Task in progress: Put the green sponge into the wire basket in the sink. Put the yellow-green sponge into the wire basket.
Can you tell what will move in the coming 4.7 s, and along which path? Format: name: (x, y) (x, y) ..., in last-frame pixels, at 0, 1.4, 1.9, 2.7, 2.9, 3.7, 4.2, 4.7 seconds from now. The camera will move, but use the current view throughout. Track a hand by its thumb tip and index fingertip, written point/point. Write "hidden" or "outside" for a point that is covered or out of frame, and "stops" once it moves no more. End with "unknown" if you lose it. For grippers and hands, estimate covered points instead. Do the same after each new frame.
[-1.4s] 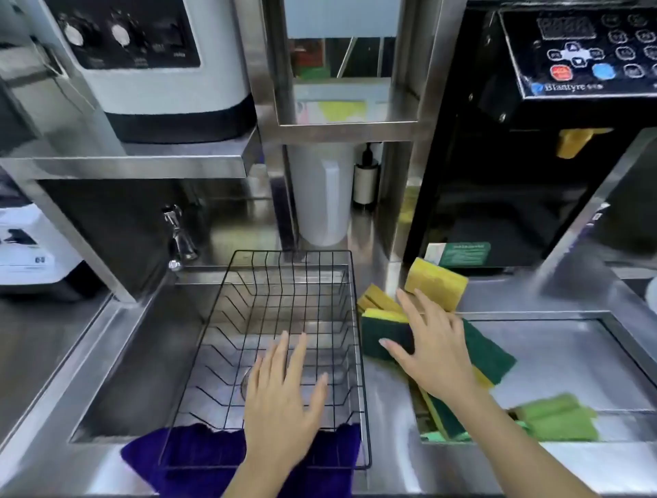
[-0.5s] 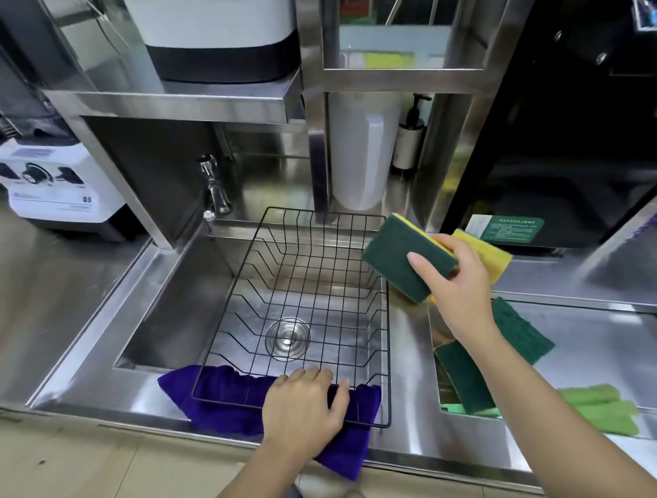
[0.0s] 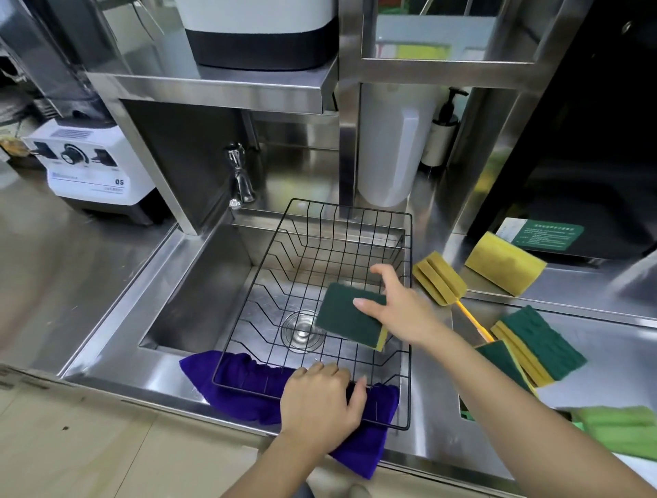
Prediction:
dark green sponge: (352, 315) (353, 354) stops
yellow-green sponge: (503, 363) (503, 363) (533, 368) (347, 291) (341, 314) (346, 313) (351, 313) (357, 312)
left hand: (360, 379)/(340, 399) (361, 381)/(341, 395) (363, 381)/(342, 394) (363, 376)/(342, 377) (367, 379)/(344, 378) (362, 385)/(342, 394) (362, 384)/(340, 393) (406, 398)/(374, 399)
right hand: (354, 297)/(366, 269) (459, 332)/(478, 302) (488, 329)/(505, 291) (362, 285)/(371, 269) (366, 305)/(368, 290) (356, 326)/(367, 301) (358, 319)/(354, 287) (492, 284)/(505, 275)

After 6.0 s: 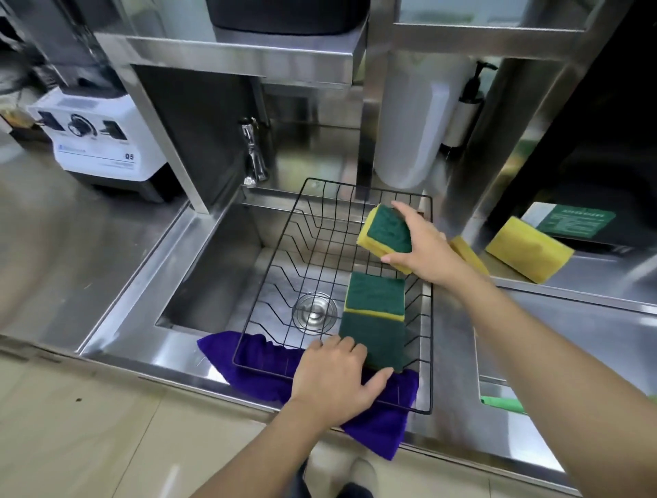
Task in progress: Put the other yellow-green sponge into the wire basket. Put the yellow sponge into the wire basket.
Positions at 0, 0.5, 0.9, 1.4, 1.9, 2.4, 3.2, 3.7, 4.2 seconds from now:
thick yellow-green sponge: (388, 235) (368, 259) (368, 260) (376, 261) stops
yellow sponge with green backing: (529, 249) (529, 249) (529, 249) (529, 249) (511, 242) (466, 198) (378, 214) (370, 232) (375, 233)
left hand: (390, 366)/(353, 371) (387, 366)/(354, 369) (385, 365)/(354, 369) (434, 385)/(397, 381) (444, 389)/(406, 383) (443, 385)/(408, 384) (408, 358)/(382, 370) (403, 357)/(382, 370) (401, 358)/(381, 372)
right hand: (378, 258)/(391, 200) (367, 273)/(357, 237) (368, 276)/(365, 260) (400, 243)/(394, 237) (513, 252)/(536, 231) (443, 215)/(478, 196) (375, 238)/(388, 210) (369, 242)/(377, 234) (391, 242)/(374, 224)

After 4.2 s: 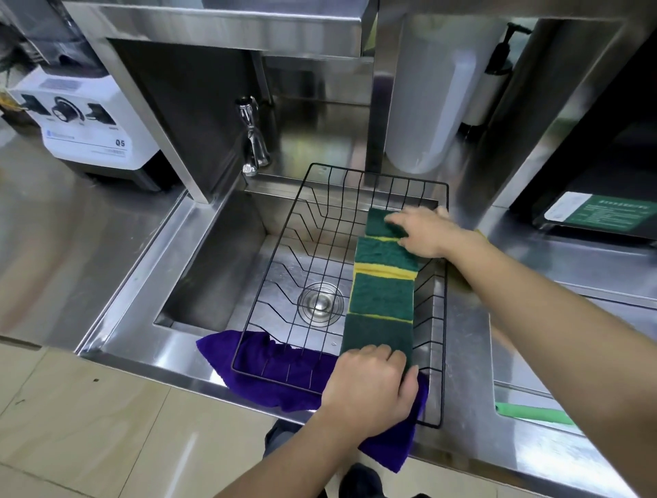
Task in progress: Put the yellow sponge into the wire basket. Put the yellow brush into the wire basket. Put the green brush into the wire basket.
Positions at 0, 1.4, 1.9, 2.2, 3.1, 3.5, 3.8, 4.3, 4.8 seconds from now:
yellow sponge brush: hidden (549, 224) (383, 223) (335, 250) (313, 261) stops
green sponge brush: (542, 415) (542, 415) (542, 415) (542, 415) (542, 415) (542, 415) (542, 415) (630, 434) (638, 389)
left hand: (411, 366)/(389, 379) (405, 341)/(380, 353) (372, 347)/(352, 352) (369, 348)/(345, 360) (365, 348)/(344, 359) (418, 370)/(391, 367) (465, 371)/(433, 363) (447, 377)/(427, 373) (451, 372)/(430, 371)
right hand: (402, 235)/(385, 215) (503, 223)/(495, 260) (362, 231)/(367, 250) (321, 259)/(326, 279) (301, 271)/(314, 285) (362, 248)/(365, 256) (476, 263)/(484, 268) (586, 433)/(576, 418) (596, 355)/(632, 364)

